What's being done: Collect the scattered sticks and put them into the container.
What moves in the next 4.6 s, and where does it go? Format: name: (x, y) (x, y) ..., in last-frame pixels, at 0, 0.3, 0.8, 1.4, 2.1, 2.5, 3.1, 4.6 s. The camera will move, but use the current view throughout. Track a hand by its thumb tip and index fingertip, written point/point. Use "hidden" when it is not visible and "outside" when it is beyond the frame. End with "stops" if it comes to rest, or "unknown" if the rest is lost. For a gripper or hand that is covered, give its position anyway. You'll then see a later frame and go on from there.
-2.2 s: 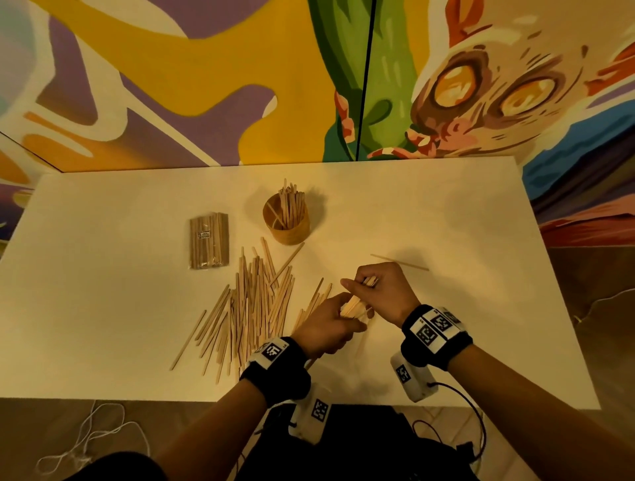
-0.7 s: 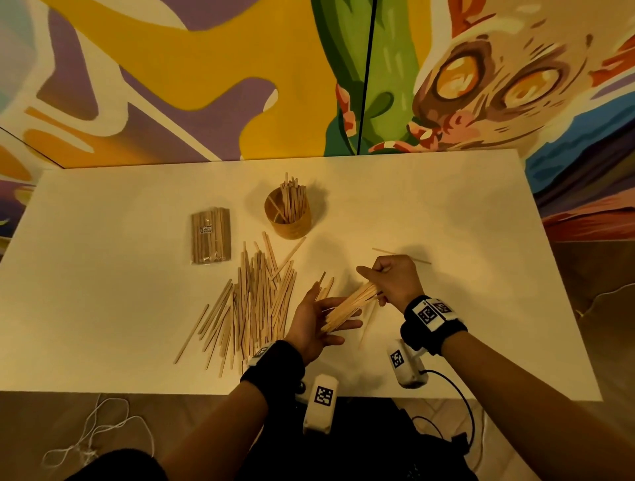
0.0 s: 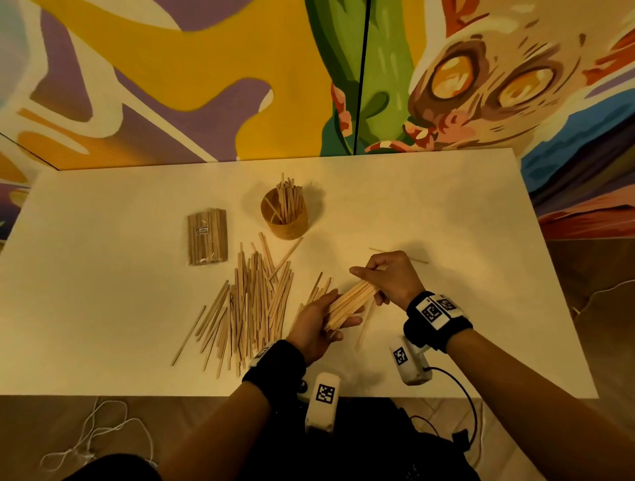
bundle of wooden sticks: (351, 303) (341, 294) (355, 296) (349, 306) (361, 342) (354, 358) (284, 251) (277, 200)
left hand: (333, 290)/(352, 297) (313, 276)/(337, 289) (372, 301)/(375, 308) (368, 304)/(364, 320) (380, 328)/(380, 343) (381, 338)/(378, 342) (293, 235)/(294, 240) (265, 166)/(273, 173)
right hand: (350, 268)/(367, 282) (345, 268)/(361, 281) (345, 265)/(369, 276) (330, 262)/(359, 274) (334, 285)/(362, 300) (336, 306)/(358, 314) (367, 260)/(367, 278) (404, 323)/(402, 334)

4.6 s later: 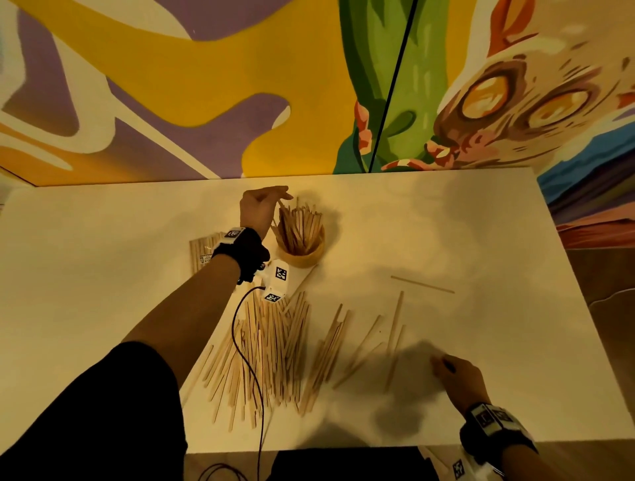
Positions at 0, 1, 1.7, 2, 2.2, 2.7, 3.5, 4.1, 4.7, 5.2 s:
small bunch of wooden sticks: (325, 357) (325, 357) (344, 338) (377, 337) (396, 340) (415, 338) (405, 319) (397, 321) (446, 328) (424, 317)
single wooden stick: (423, 285) (423, 285) (423, 285) (423, 285) (423, 285) (423, 285) (426, 285) (438, 308) (436, 337) hidden
left hand: (282, 191)/(290, 199) (308, 208)/(311, 192) (344, 373)/(324, 346) (376, 376)/(352, 339) (383, 354)/(365, 332) (390, 356)/(385, 333) (386, 334)/(378, 329) (384, 325)/(390, 316) (425, 300)/(430, 318) (394, 293)/(404, 305)
right hand: (434, 361)/(433, 374) (436, 361)/(435, 377) (411, 362)/(406, 353) (419, 365)/(412, 360) (431, 368)/(427, 368) (446, 367)/(443, 371) (440, 294)/(438, 279) (457, 316)/(445, 312) (435, 346)/(432, 342) (447, 334)/(432, 359)

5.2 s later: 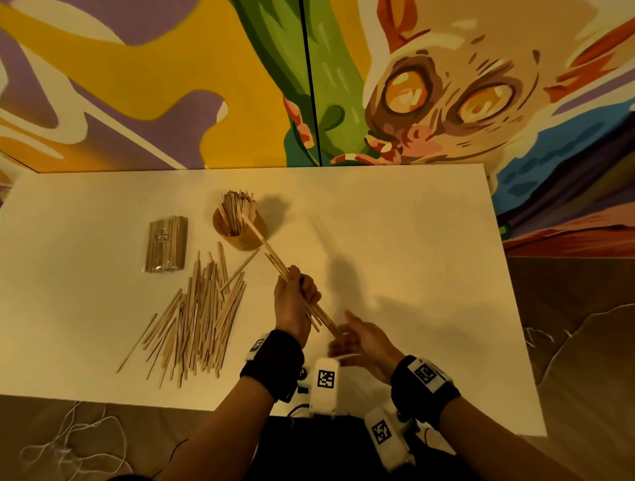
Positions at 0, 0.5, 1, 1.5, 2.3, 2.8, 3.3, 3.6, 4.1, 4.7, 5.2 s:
small bunch of wooden sticks: (296, 288) (308, 269) (349, 323) (339, 324) (333, 353) (335, 329) (324, 334) (302, 309) (231, 291) (229, 213) (229, 218)
left hand: (295, 271)/(298, 280) (322, 273)/(328, 287) (357, 329)/(345, 352) (354, 329)/(349, 335) (366, 342)/(371, 338) (314, 312)/(338, 331) (327, 325)/(343, 331) (297, 310)/(302, 333) (214, 306)/(230, 322) (129, 342)/(140, 348) (133, 335)/(141, 339)
right hand: (345, 313)/(332, 336) (328, 298)/(309, 312) (378, 235)/(362, 246) (333, 293)/(345, 312) (335, 324)/(347, 332) (347, 303)/(356, 316) (324, 296)/(346, 309) (295, 281)/(306, 296) (236, 269)/(238, 277) (227, 188)/(236, 198) (214, 211)/(224, 211)

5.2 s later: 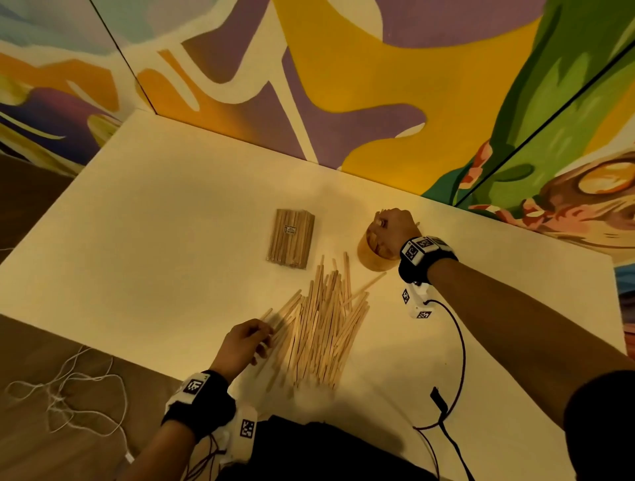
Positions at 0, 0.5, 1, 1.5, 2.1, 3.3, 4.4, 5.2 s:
handful of wooden sticks: hidden hidden hidden hidden (326, 314) (333, 308) (329, 306) (293, 293)
left hand: (264, 331)/(272, 338) (278, 334)/(283, 338) (322, 328)/(306, 310) (338, 330)/(317, 301) (325, 321)/(315, 314) (333, 320)/(327, 322) (330, 304)/(338, 307) (298, 282)/(300, 282)
right hand: (370, 226)/(376, 228) (368, 228)/(377, 229) (398, 340)/(407, 355) (405, 359)/(413, 377) (408, 361)/(414, 377) (392, 368)/(392, 384) (349, 355)/(349, 362) (351, 332)/(347, 344)

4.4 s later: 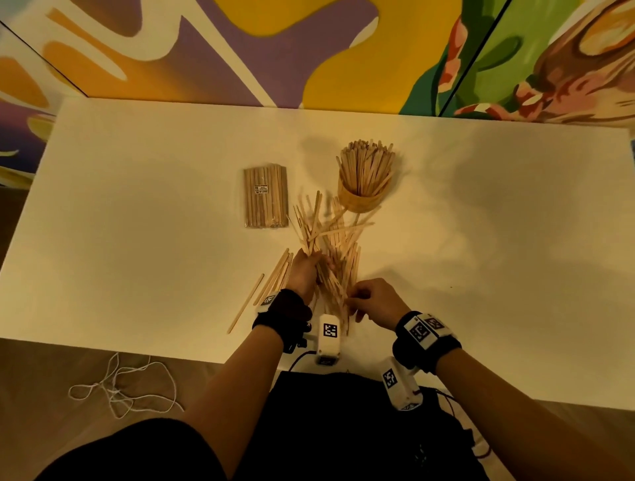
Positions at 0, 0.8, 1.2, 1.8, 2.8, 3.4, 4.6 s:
handful of wooden sticks: (317, 258) (276, 254) (314, 255) (321, 263) (355, 267) (352, 238) (358, 276)
left hand: (319, 255)/(328, 257) (279, 242)/(279, 241) (314, 240)/(316, 233) (328, 255)/(332, 253) (360, 282)/(361, 270) (376, 235)/(365, 251) (367, 291)/(365, 264)
right hand: (348, 301)/(348, 308) (344, 279)/(343, 291) (331, 277)/(315, 313) (335, 273)/(327, 295) (360, 244)/(353, 256) (364, 261)/(345, 293) (353, 256)/(352, 270)

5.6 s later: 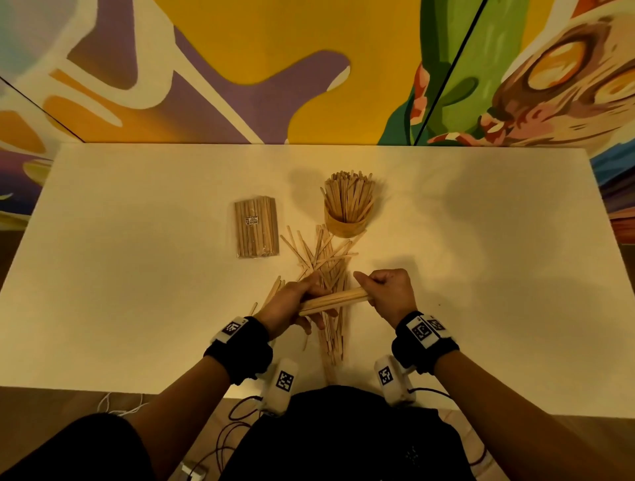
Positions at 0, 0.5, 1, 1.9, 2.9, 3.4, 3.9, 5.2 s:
handful of wooden sticks: (335, 300) (331, 290) (333, 283) (332, 274) (377, 194) (348, 201) (344, 199) hidden
few loose wooden sticks: (273, 295) (273, 295) (273, 295) (273, 295) (266, 310) (264, 316) (262, 315) (317, 318)
left hand: (318, 272)/(337, 300) (302, 260)/(329, 285) (319, 269)/(324, 274) (326, 281)/(327, 268) (303, 263)/(306, 260) (280, 292)/(288, 297) (265, 307)/(272, 308) (333, 318)/(316, 291)
right hand: (357, 273)/(370, 298) (346, 266)/(352, 284) (346, 269)/(343, 273) (346, 274)/(342, 266) (385, 188)/(385, 185) (350, 210)/(348, 208) (340, 200)/(338, 191) (393, 339)/(401, 355)

